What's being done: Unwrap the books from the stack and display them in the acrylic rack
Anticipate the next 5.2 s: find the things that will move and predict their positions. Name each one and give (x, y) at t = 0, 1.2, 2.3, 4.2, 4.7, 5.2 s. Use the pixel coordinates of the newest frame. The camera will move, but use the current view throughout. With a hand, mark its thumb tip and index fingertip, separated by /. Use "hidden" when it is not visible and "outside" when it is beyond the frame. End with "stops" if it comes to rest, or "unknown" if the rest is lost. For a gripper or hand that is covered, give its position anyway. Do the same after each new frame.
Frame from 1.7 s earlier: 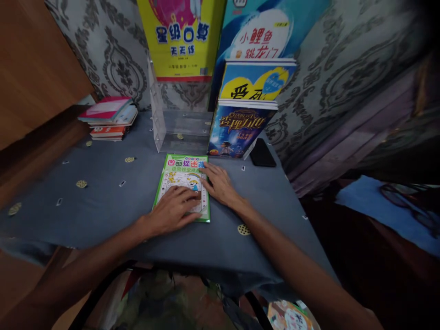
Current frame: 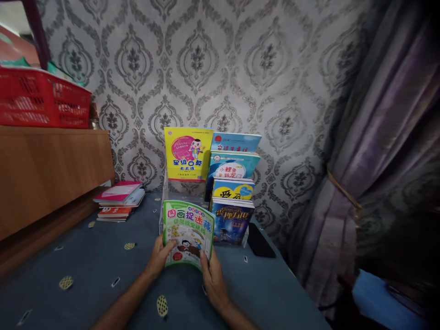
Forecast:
green picture book: (187, 236) (186, 230) (183, 226) (185, 166) (184, 172) (185, 172)
left hand: (177, 237)/(176, 232) (171, 236)/(174, 228) (167, 231)/(168, 229) (169, 170)/(170, 166) (168, 174)/(167, 174) (168, 172)/(169, 170)
right hand: (202, 250)/(199, 238) (204, 244)/(202, 247) (208, 244)/(200, 238) (203, 163)/(201, 158) (200, 166)/(200, 150) (199, 165)/(200, 145)

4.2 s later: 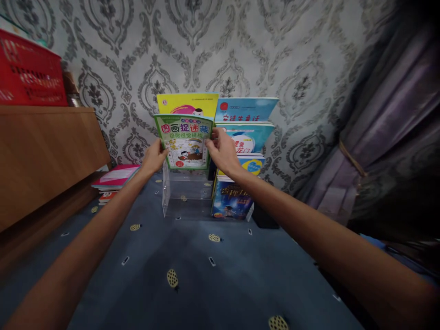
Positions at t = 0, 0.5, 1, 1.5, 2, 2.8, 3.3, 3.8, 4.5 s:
green picture book: (186, 145) (184, 152) stops
left hand: (168, 151)/(168, 145) (167, 155)/(166, 155) (167, 153)/(167, 150) (167, 152)/(169, 151) (167, 151)/(167, 151) (168, 152)/(166, 153) stops
right hand: (206, 139)/(204, 134) (203, 144)/(203, 124) (202, 142)/(202, 117) (197, 180)/(188, 176) (198, 204)/(190, 201) (198, 213)/(191, 212) (198, 216)/(191, 214) (197, 237)/(189, 233) (198, 241)/(190, 236)

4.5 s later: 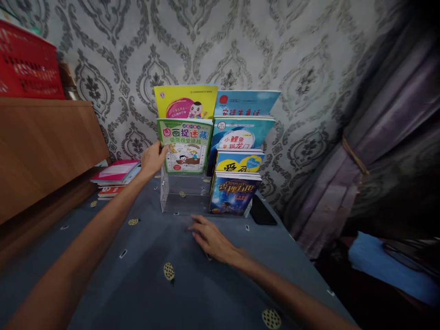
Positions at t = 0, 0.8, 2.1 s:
left hand: (166, 146)/(164, 152) (163, 141)/(165, 147) (163, 138)/(165, 145)
right hand: (195, 235)/(187, 230) (190, 209)/(181, 207) (193, 213)/(185, 210)

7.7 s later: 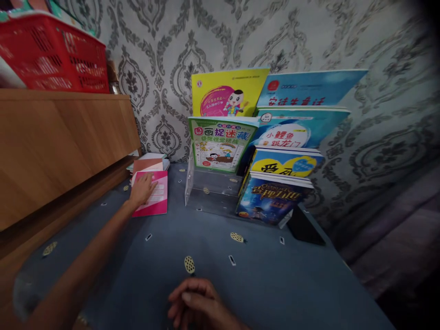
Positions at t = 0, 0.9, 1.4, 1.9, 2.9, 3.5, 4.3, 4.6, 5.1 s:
pink book: (150, 192) (153, 226) (154, 228) (154, 228) (158, 257) (217, 287) (238, 280) (240, 279) (232, 281)
left hand: (156, 182)/(154, 176) (159, 213)/(157, 203) unknown
right hand: (180, 293)/(170, 301) (183, 292)/(172, 298) (184, 291)/(172, 298) (185, 286)/(172, 295) (184, 294)/(173, 298) (210, 274)/(204, 270) (248, 250)/(241, 238) (252, 248)/(242, 237) (261, 241)/(253, 231)

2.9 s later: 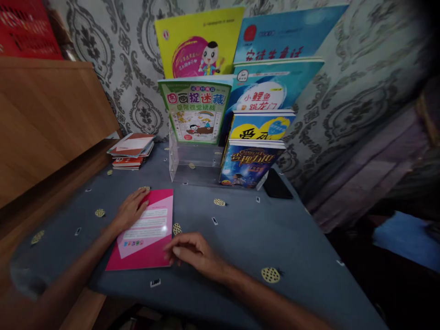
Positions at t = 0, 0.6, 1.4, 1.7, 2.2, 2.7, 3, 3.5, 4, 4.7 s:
pink book: (146, 226) (196, 239) (216, 232) (217, 231) (211, 233) (199, 212) (199, 214) (200, 215) (201, 217) (194, 216)
left hand: (147, 201)/(150, 191) (186, 207)/(189, 197) (205, 205)/(207, 197) (205, 205)/(205, 198) (204, 204)/(210, 198) (213, 210)/(214, 206) (223, 235)/(219, 221) (223, 229)/(216, 226) (220, 224)/(215, 225) (220, 232)/(215, 228)
right hand: (169, 250)/(161, 255) (196, 233)/(190, 231) (229, 210)/(224, 202) (233, 208)/(224, 201) (240, 201)/(234, 194) (230, 207)/(221, 202) (228, 210)/(219, 205) (230, 213)/(221, 210) (231, 211)/(222, 208) (224, 226)/(220, 230)

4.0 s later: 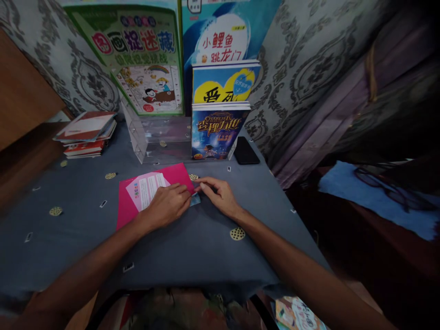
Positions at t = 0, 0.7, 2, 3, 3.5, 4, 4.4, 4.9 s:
pink book: (155, 195) (153, 196) (171, 195) stops
left hand: (191, 197)/(188, 200) (192, 205)/(188, 203) (162, 181)/(153, 182) (191, 229)/(190, 222) (189, 228)/(191, 223) (185, 224)/(188, 223) (185, 222)/(188, 221) (186, 221)/(188, 218)
right hand: (200, 184)/(192, 182) (194, 200)/(192, 203) (189, 176)/(191, 168) (191, 177)/(188, 169) (206, 217)/(193, 210) (207, 216)/(194, 206) (206, 216)/(194, 205) (203, 234)/(192, 230)

